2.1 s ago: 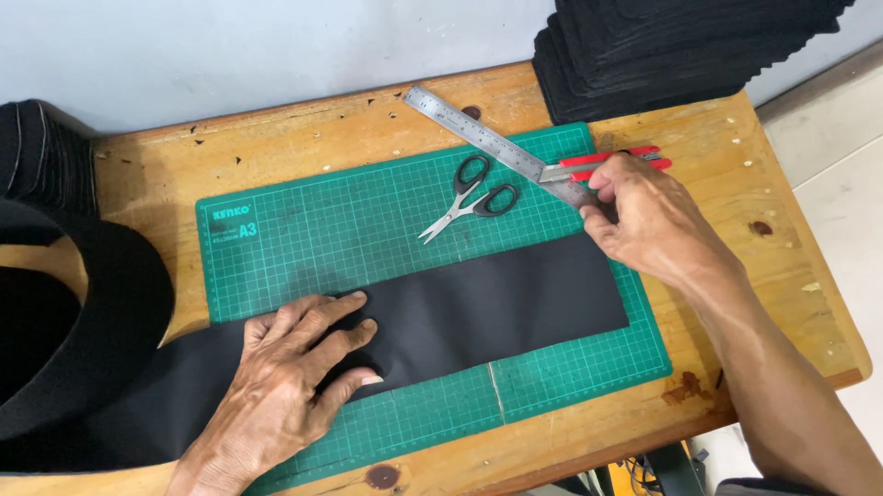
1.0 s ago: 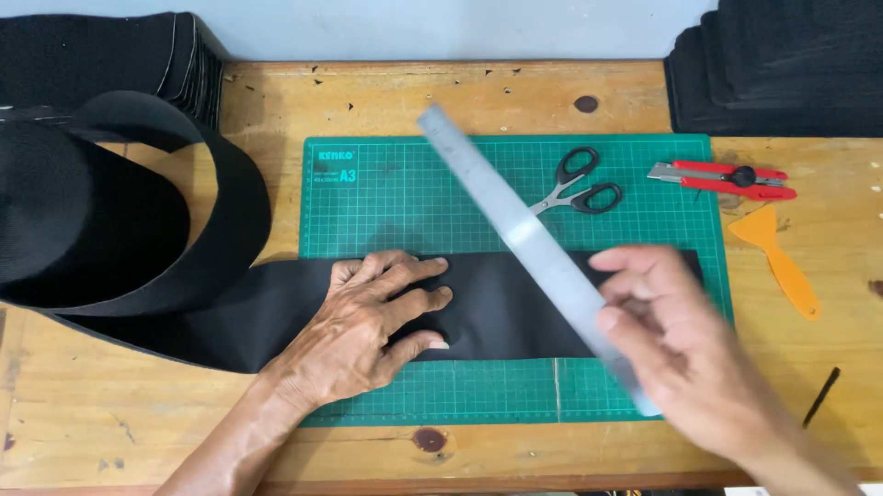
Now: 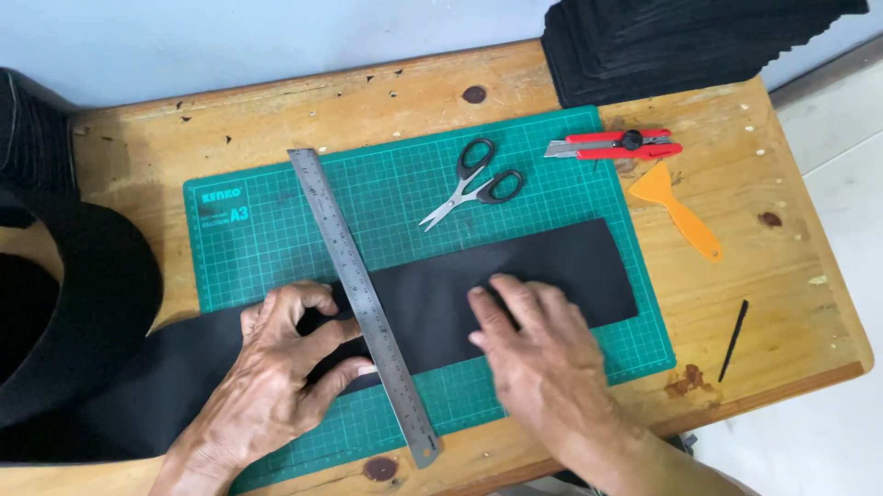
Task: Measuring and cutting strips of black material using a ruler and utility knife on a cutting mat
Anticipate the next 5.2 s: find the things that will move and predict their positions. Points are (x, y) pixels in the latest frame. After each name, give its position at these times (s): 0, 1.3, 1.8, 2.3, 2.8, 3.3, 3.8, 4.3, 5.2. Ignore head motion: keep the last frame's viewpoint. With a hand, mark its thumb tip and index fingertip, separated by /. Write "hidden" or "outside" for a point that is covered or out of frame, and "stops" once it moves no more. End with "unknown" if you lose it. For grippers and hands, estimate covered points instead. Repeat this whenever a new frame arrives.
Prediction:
steel ruler: (362, 296) (388, 281) (355, 301) (351, 301) (346, 303) (348, 303) (347, 305) (346, 304) (347, 313)
left hand: (361, 370)/(367, 334) (438, 343)/(380, 297) (374, 363)/(354, 295) (368, 372)/(349, 300) (359, 359)/(346, 298) (364, 363)/(347, 299) (363, 365)/(346, 299) (367, 380)/(344, 301) (370, 384)/(345, 309)
right hand: (472, 333)/(477, 291) (527, 313)/(565, 266) stops

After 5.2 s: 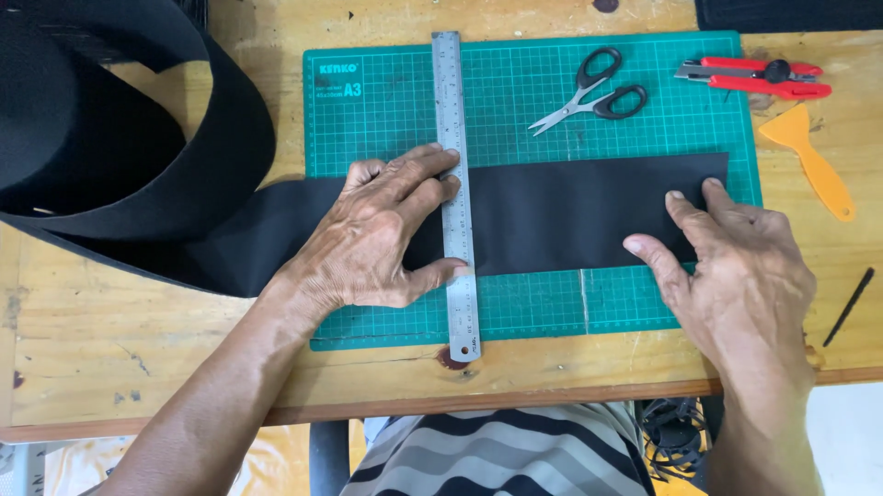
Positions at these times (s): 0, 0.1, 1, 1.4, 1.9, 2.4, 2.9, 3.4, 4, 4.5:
left hand: (464, 271)/(453, 191) (465, 271)/(454, 190) (464, 273)/(454, 193) (464, 273)/(455, 194) (465, 274)/(456, 196) (465, 274)/(456, 196) (466, 273)/(456, 195) (469, 289)/(457, 194) (470, 290)/(457, 194) (467, 266)/(462, 189)

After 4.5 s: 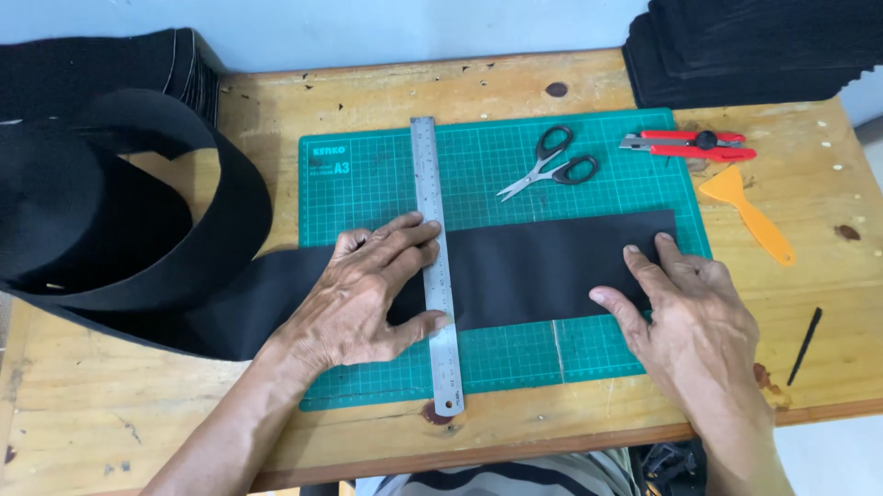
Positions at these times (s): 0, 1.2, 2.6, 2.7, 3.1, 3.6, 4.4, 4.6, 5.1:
right hand: (598, 296)/(632, 250) (446, 429)/(474, 351) (449, 419)/(484, 371) (449, 421)/(482, 378) (450, 416)/(457, 361) (450, 416)/(451, 343) (451, 417)/(449, 344) (450, 418)/(449, 344) (452, 417)/(461, 335)

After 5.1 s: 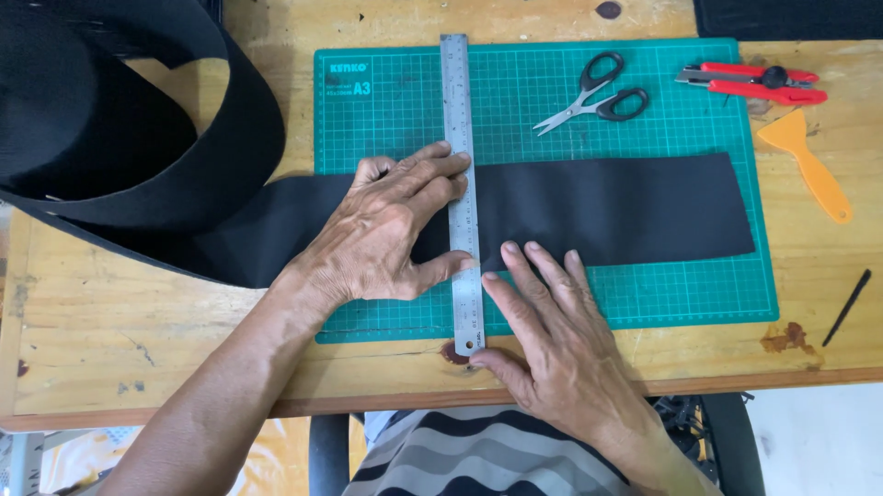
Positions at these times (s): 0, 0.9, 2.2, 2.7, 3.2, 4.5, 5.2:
left hand: (469, 265)/(463, 189) (467, 265)/(463, 189) (461, 283)/(463, 206) (463, 286)/(456, 209) stops
right hand: (468, 359)/(483, 276) (469, 358)/(491, 295) (477, 366)/(479, 338) (474, 365)/(498, 287) (471, 357)/(476, 297) stops

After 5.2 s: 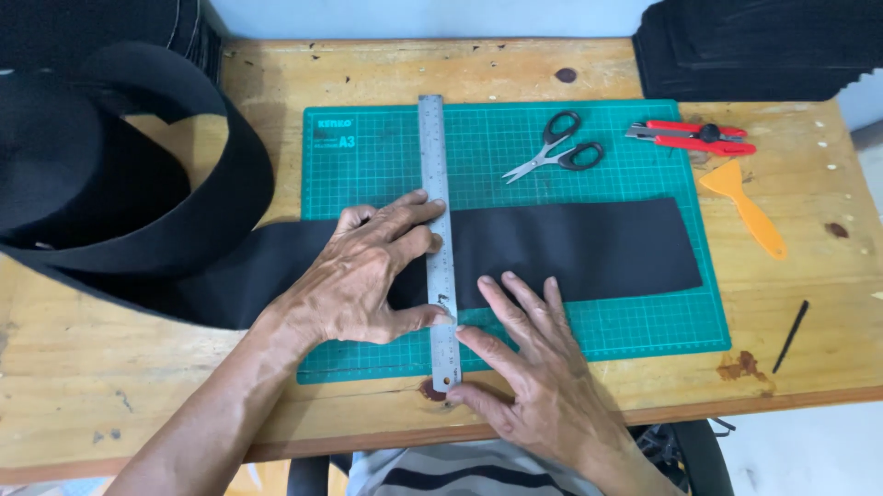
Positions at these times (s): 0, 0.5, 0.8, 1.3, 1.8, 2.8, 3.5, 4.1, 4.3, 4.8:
red utility knife: (691, 136) (695, 134) (716, 120) (826, 209) (707, 257) (492, 260) (471, 273) (469, 291) (470, 297) (469, 327)
left hand: (436, 323)/(434, 254) (444, 312)/(440, 258) (445, 304)/(440, 260) (440, 304)/(433, 260) stops
right hand: (448, 396)/(455, 332) (711, 148)/(701, 143) (723, 134)/(732, 125) (860, 239)/(801, 194) (806, 268)/(694, 246) (476, 257)/(466, 225) (448, 265)/(446, 235) (449, 284)/(443, 250) (451, 290)/(443, 257) (447, 321)/(440, 287)

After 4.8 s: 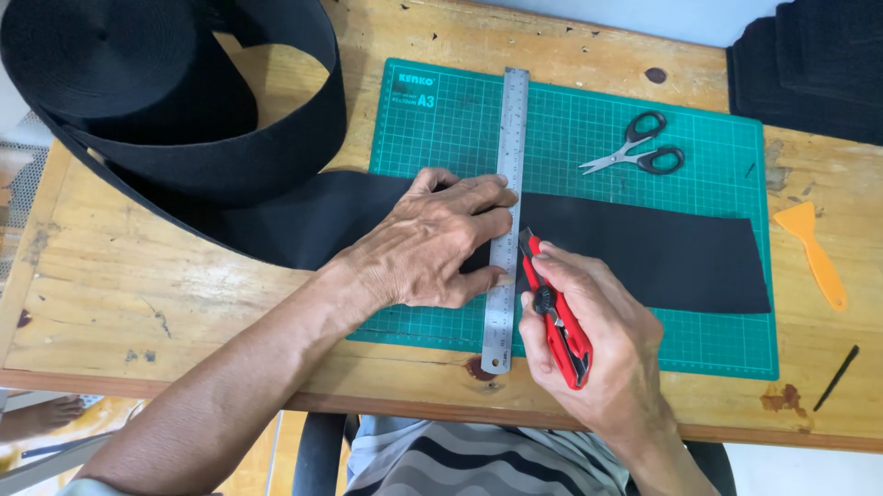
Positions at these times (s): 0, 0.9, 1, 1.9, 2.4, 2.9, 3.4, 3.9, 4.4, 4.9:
steel ruler: (506, 218) (506, 217) (505, 215) (508, 216) (508, 218) (506, 217) (507, 217) (514, 214) (511, 200) (506, 198)
red utility knife: (555, 307) (553, 382) (554, 381) (579, 240) (557, 257) (553, 314) (557, 399) (722, 300) (734, 286) (776, 288)
rectangular piece of black material: (642, 255) (642, 255) (642, 255) (642, 255) (642, 255) (642, 255) (642, 255) (642, 255) (639, 258) (690, 266)
left hand: (501, 280)/(504, 233) (497, 281)/(499, 232) (496, 280)/(499, 233) (499, 280)/(500, 236) (496, 278)/(500, 235) (498, 280)/(500, 235) (498, 279)/(496, 236) (507, 275)/(507, 219) (487, 259)/(481, 175) (482, 266)/(471, 177)
right hand: (529, 297)/(531, 261) (530, 366)/(530, 326) (531, 368)/(528, 326) (552, 235)/(561, 196) (536, 249)/(539, 213) (530, 307)/(532, 267) (531, 384)/(532, 339) (673, 295)/(687, 266) (670, 280)/(713, 254) (780, 293)/(783, 263)

